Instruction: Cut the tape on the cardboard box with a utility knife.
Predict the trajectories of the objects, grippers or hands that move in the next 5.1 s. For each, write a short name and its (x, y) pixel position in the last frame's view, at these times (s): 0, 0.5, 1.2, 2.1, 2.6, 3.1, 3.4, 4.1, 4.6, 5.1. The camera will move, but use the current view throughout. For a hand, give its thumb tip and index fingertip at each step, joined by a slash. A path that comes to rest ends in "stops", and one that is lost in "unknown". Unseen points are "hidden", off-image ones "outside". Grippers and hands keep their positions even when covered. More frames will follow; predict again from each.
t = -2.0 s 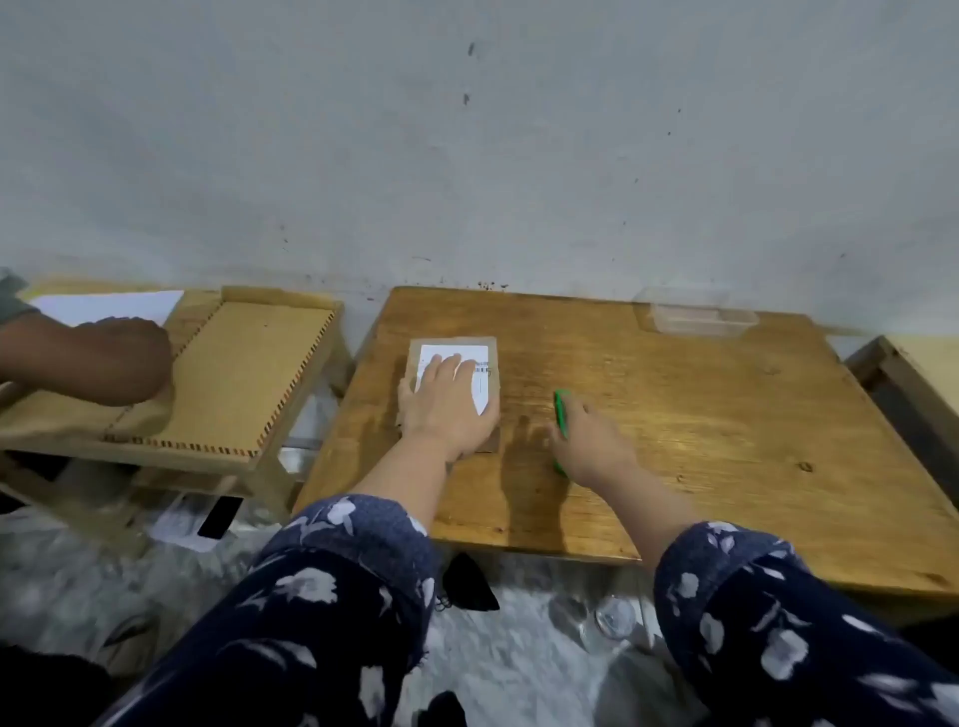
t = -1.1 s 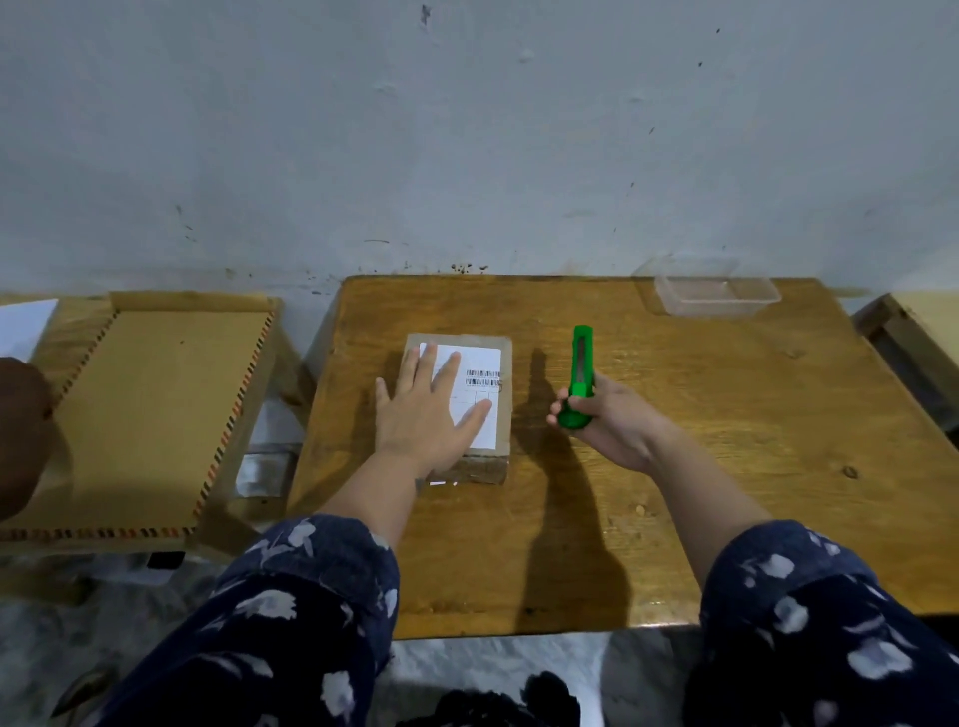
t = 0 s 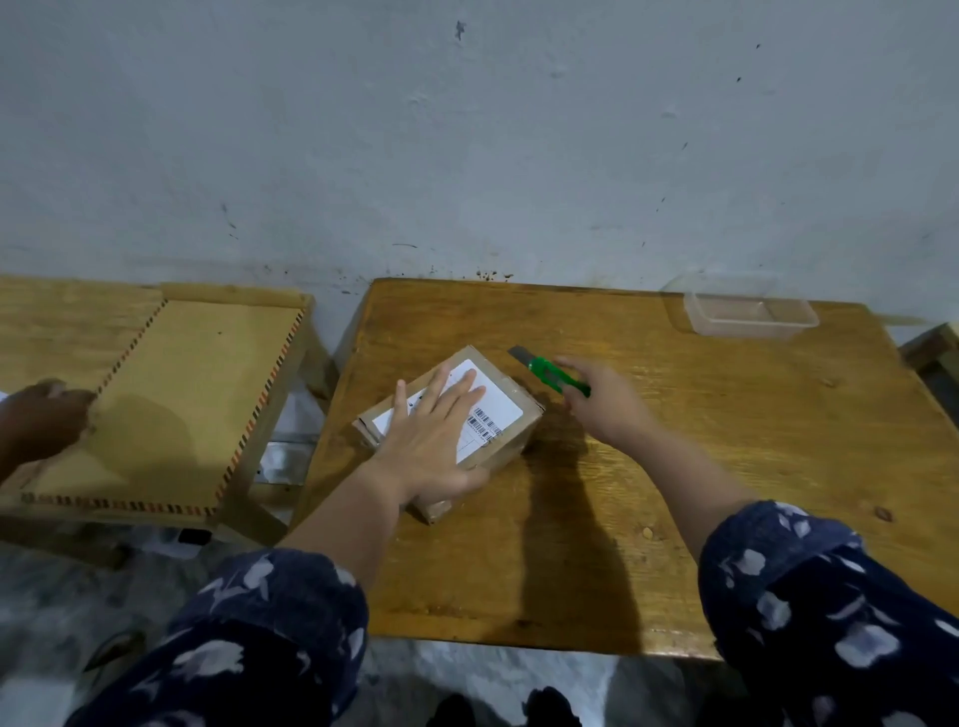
green utility knife: (560, 379) (536, 372) (517, 361) (530, 362) (513, 362) (526, 367) (531, 372) (555, 391) (579, 405) (593, 411)
left hand: (499, 461)/(481, 377) (507, 449)/(463, 365) (507, 449)/(461, 367) (508, 449)/(459, 367) (506, 449)/(459, 367) (512, 458)/(471, 367) (517, 459)/(476, 371) (517, 452)/(470, 368) (519, 451)/(471, 368) (522, 436)/(466, 360)
right hand: (565, 385)/(555, 350) (539, 376)/(523, 347) (532, 360)/(512, 334) (543, 359)/(517, 338) (533, 365)/(508, 332) (546, 369)/(513, 346) (547, 381)/(520, 350) (569, 400)/(542, 369) (597, 408)/(559, 381) (612, 413)/(577, 384)

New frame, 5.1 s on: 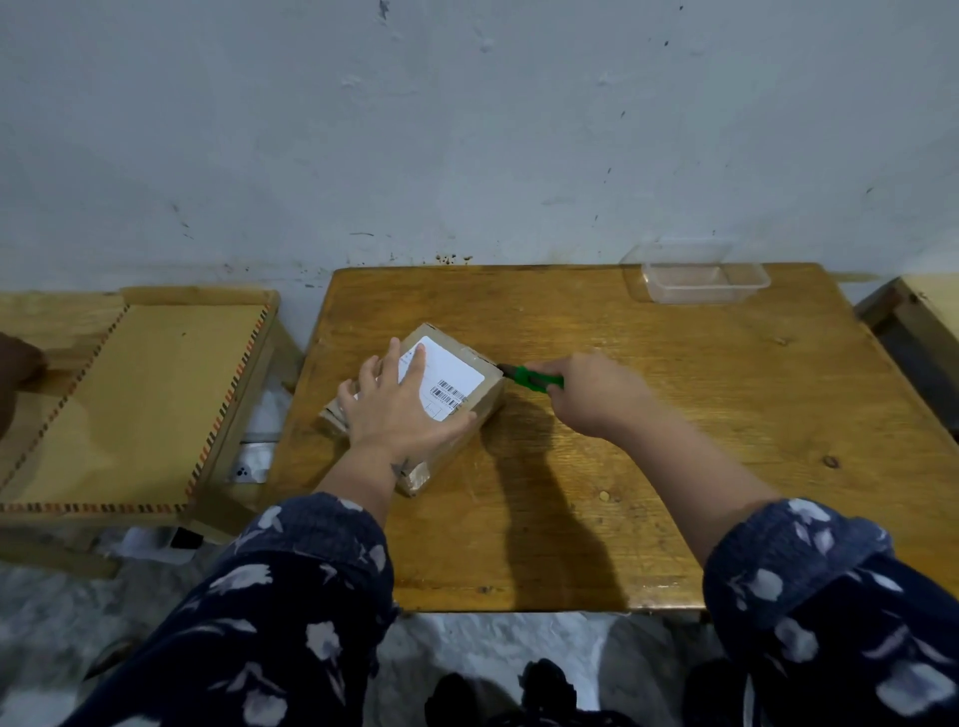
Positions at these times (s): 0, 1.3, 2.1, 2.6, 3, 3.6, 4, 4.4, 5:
cardboard box with white label: (414, 405) (447, 383) (449, 382) (455, 372) (453, 366) (456, 362) (457, 353) stops
green utility knife: (542, 381) (539, 387) (543, 403) (555, 400) (556, 422) (542, 396) (537, 374) (483, 382) (500, 377)
left hand: (476, 411)/(420, 341) (497, 447)/(483, 352) (496, 436)/(485, 351) (506, 422)/(489, 341) (510, 412)/(485, 332) (483, 394)/(449, 318) (457, 411)/(438, 325) (444, 413)/(427, 336) (440, 408)/(428, 338)
right hand: (559, 381)/(527, 356) (534, 366)/(538, 340) (537, 389)/(526, 361) (548, 387)/(533, 357) (542, 401)/(529, 375) (521, 380)/(542, 342) (531, 360)/(536, 335) (503, 380)/(479, 356) (501, 384)/(469, 357)

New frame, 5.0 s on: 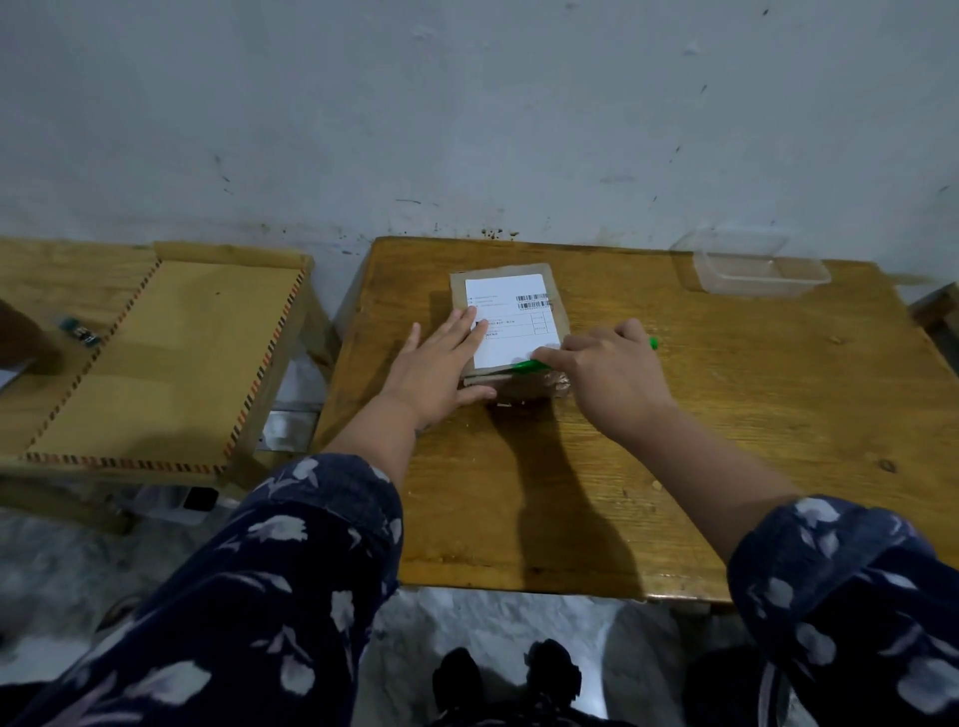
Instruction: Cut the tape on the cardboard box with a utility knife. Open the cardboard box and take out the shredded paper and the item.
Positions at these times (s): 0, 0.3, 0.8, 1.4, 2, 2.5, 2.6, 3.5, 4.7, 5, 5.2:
cardboard box with white label: (509, 331) (511, 331) (511, 332) (505, 331) (506, 330) (506, 330) (506, 330) (508, 338) (543, 373) (538, 357) (538, 360)
green utility knife: (569, 357) (591, 355) (636, 361) (657, 381) (642, 361) (621, 298) (617, 277) (646, 270) stops
left hand: (495, 386)/(484, 312) (515, 388)/(499, 307) (513, 388)/(508, 311) (565, 365)/(522, 299) (574, 351)/(527, 291) (575, 342)/(518, 282) (575, 340)/(518, 279) (549, 379)/(547, 300) (516, 373)/(465, 325) (513, 366)/(467, 308) (512, 365)/(466, 308)
right hand: (567, 364)/(533, 335) (593, 354)/(552, 331) (657, 361)/(615, 340) (645, 371)/(649, 358) (635, 361)/(635, 337) (624, 314)/(622, 292) (632, 291)/(618, 269) (579, 299)/(573, 292) (610, 277)/(627, 267) (574, 288)/(606, 240) (604, 279)/(599, 274)

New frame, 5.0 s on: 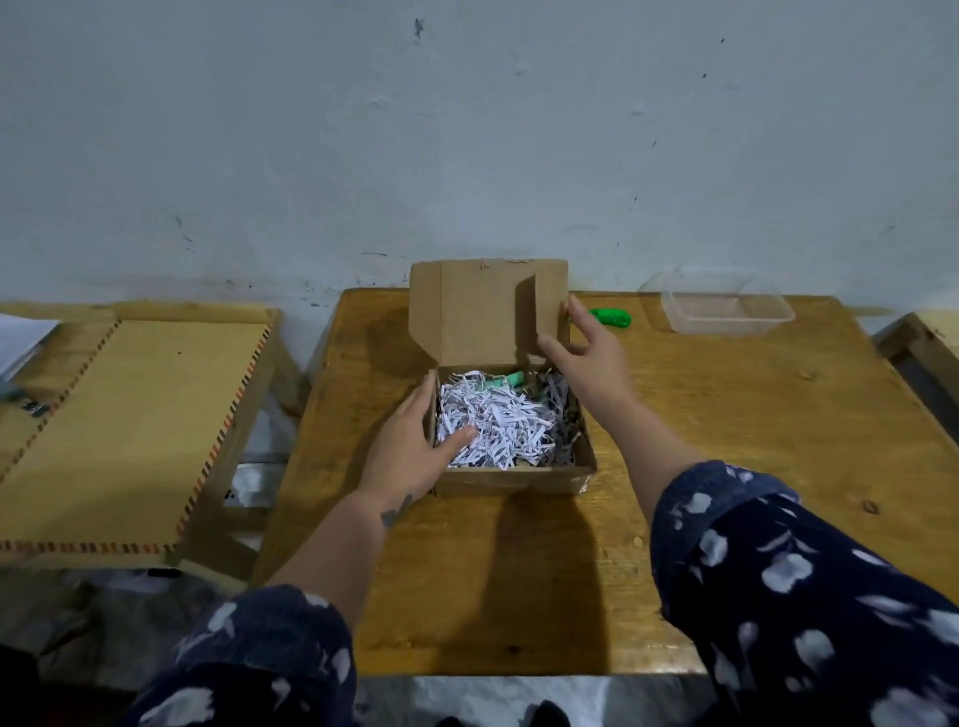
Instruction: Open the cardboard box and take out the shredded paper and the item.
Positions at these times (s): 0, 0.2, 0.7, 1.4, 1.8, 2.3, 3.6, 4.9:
white shredded paper: (502, 421) (502, 421) (502, 421) (503, 421) (509, 424) (515, 413) (837, 405) (766, 475)
left hand: (481, 424)/(433, 363) (480, 423)/(431, 364) (492, 418)/(433, 349) (494, 465)/(497, 360) (496, 468)/(500, 365) (513, 459)/(508, 366) (819, 453)/(815, 351) (775, 479)/(771, 428)
right hand: (539, 339)/(569, 290) (571, 328)/(566, 322) (580, 340)/(627, 334) (511, 465)/(521, 364) (518, 468)/(508, 360) (514, 461)/(509, 354) (826, 451)/(848, 350) (785, 462)/(765, 448)

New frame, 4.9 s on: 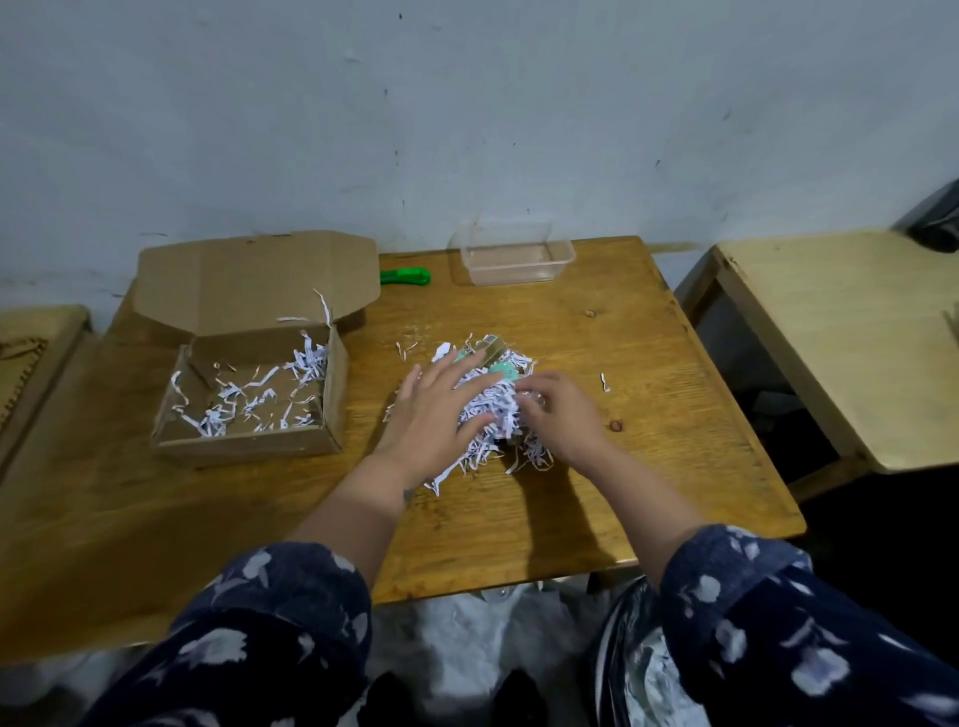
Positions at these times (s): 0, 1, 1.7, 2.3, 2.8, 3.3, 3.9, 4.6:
mint green item on cardboard backing: (506, 370) (510, 374) (602, 331) (626, 361) (630, 369) stops
mint green item on cardboard backing: (474, 354) (474, 354) (474, 354) (474, 354) (462, 361) (477, 378) (505, 338) (581, 331)
left hand: (497, 410)/(501, 363) (472, 420)/(453, 360) (472, 420)/(457, 359) (474, 422)/(456, 361) (464, 411)/(458, 370) (461, 416)/(442, 365) (462, 410)/(443, 363) (525, 375)/(494, 326)
right hand: (516, 394)/(510, 383) (521, 378)/(531, 388) (621, 336)/(619, 335) (630, 368)/(654, 360) (509, 352)/(480, 336) (498, 386)/(497, 369) (527, 353)/(525, 324) (584, 355)/(602, 341)

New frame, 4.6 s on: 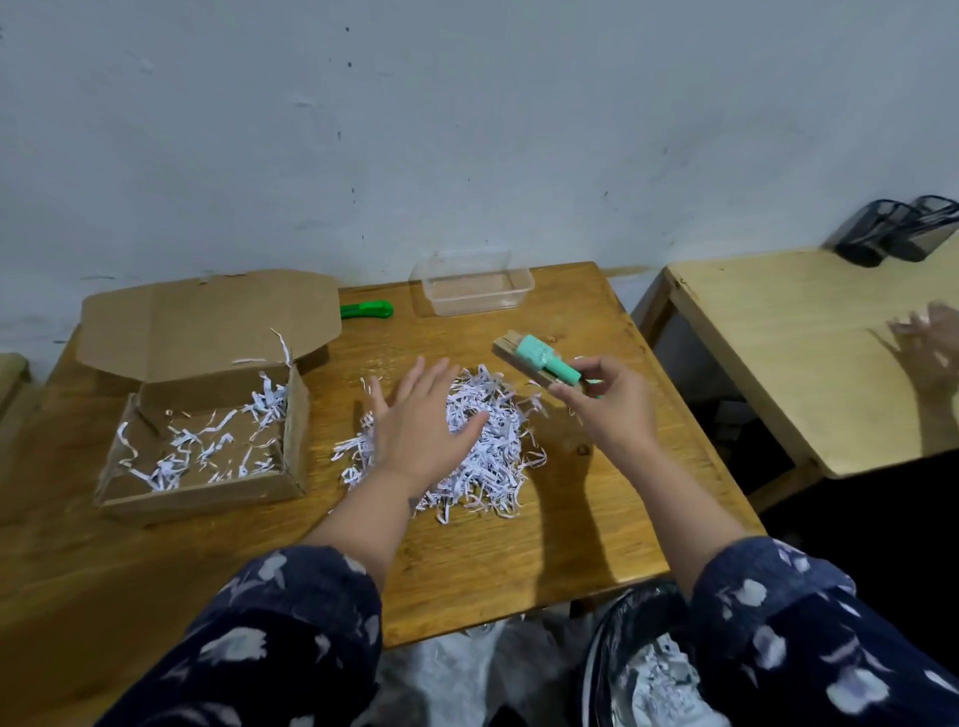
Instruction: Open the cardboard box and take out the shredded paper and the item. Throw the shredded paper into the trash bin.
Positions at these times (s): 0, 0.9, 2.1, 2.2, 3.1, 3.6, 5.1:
mint green item on cardboard backing: (541, 361) (556, 364) (633, 387) (629, 388) stops
left hand: (490, 406)/(458, 358) (504, 409)/(487, 363) (439, 416)/(444, 415) (439, 416)/(444, 416) (424, 444)/(397, 404) (425, 438)/(399, 397) (439, 420)/(427, 387)
right hand: (547, 383)/(563, 369) (560, 388)/(578, 377) (636, 399)/(653, 396) (627, 402)/(645, 399) (534, 411)/(538, 399) (568, 420)/(555, 396) (486, 396)/(484, 377)

